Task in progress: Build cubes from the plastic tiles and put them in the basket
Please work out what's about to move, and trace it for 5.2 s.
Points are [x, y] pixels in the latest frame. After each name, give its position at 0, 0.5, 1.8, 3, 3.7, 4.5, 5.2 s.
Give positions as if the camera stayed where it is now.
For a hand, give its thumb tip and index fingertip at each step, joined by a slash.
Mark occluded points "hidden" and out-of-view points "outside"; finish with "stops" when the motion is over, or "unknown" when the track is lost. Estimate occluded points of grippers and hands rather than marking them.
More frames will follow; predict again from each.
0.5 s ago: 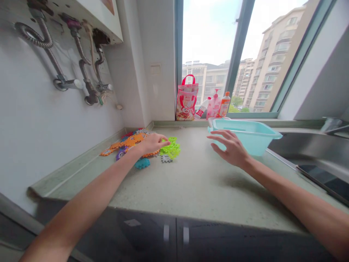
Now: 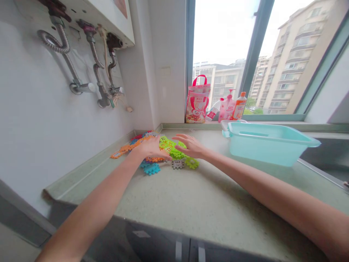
left hand: [170, 158]/[162, 137] [165, 161]/[160, 146] [189, 163]/[186, 139] [188, 168]/[189, 148] [177, 154]/[177, 149] [199, 170]/[200, 157] [186, 163]/[192, 152]
right hand: [175, 146]/[172, 138] [175, 148]/[170, 146] [193, 143]/[190, 140] [197, 162]/[191, 153] [208, 160]/[203, 149] [221, 156]/[212, 151] [229, 165]/[224, 160]

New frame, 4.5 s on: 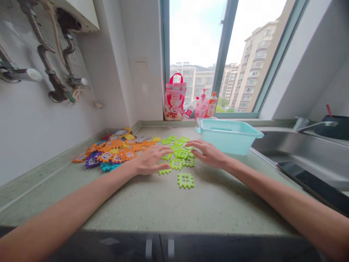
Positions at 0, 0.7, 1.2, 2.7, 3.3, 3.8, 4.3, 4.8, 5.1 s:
wide stack of green tiles: hidden [184, 155] [183, 159] [187, 161] [176, 161] [181, 161] [183, 164] [183, 162] [187, 162]
square stack of green tiles: [167, 156] [163, 156] [167, 155] [174, 164] [171, 163] stops
left hand: [171, 168]/[174, 155] [159, 163]/[165, 151] [166, 160]/[169, 155] [173, 170]/[175, 162] [174, 172]/[175, 146] [173, 171]/[177, 147] [170, 171]/[174, 147] stops
right hand: [191, 152]/[184, 148] [199, 160]/[195, 156] [184, 153]/[185, 148] [193, 166]/[187, 158] [178, 166]/[174, 159] [187, 159]/[180, 155] [198, 174]/[187, 156] [188, 163]/[184, 156] [189, 167]/[183, 159]

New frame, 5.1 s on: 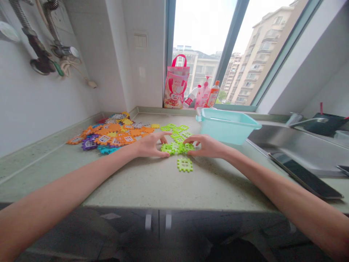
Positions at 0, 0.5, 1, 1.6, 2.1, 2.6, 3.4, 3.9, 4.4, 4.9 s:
wide stack of green tiles: [185, 148] [182, 146] [185, 161] stops
small stack of green tiles: hidden hidden hidden [187, 136] [191, 139] [178, 139] stops
green lattice tile: hidden hidden hidden [167, 128] [162, 133] [159, 137] [162, 137] [163, 137] [169, 143] [168, 145]
left hand: [168, 155]/[173, 135] [169, 156]/[174, 136] [165, 151]/[169, 133] [161, 133]/[165, 132] [159, 137]/[159, 137] [159, 142]/[159, 134] [160, 137]/[172, 135] [163, 140]/[161, 139] [167, 151]/[172, 134] [166, 160]/[164, 146]
right hand: [188, 152]/[182, 145] [182, 153]/[176, 144] [186, 174]/[179, 160] [188, 142]/[186, 138] [194, 142]/[193, 139] [180, 142]/[178, 136] [179, 144]/[174, 141] [180, 145]/[178, 141] [181, 145]/[179, 138] [181, 143]/[177, 136]

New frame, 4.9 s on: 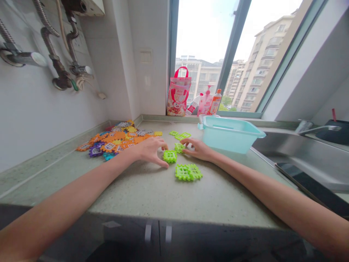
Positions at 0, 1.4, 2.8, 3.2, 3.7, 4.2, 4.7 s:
small stack of green tiles: [179, 148] [181, 149] [192, 152] [192, 151] [191, 150] [170, 143] [171, 148]
green lattice tile: [173, 133] [173, 133] [184, 149] [178, 139] [172, 150] hidden hidden
left hand: [167, 168]/[166, 154] [157, 139]/[155, 139] [181, 156]/[183, 147] [178, 147]/[174, 141] [175, 159]/[171, 150] [166, 168]/[169, 146] [166, 168]/[172, 140]
right hand: [183, 151]/[179, 144] [207, 150]/[195, 140] [195, 154]/[194, 150] [198, 155]/[191, 150] [195, 154]/[192, 149] [175, 149]/[172, 143] [181, 152]/[179, 147]

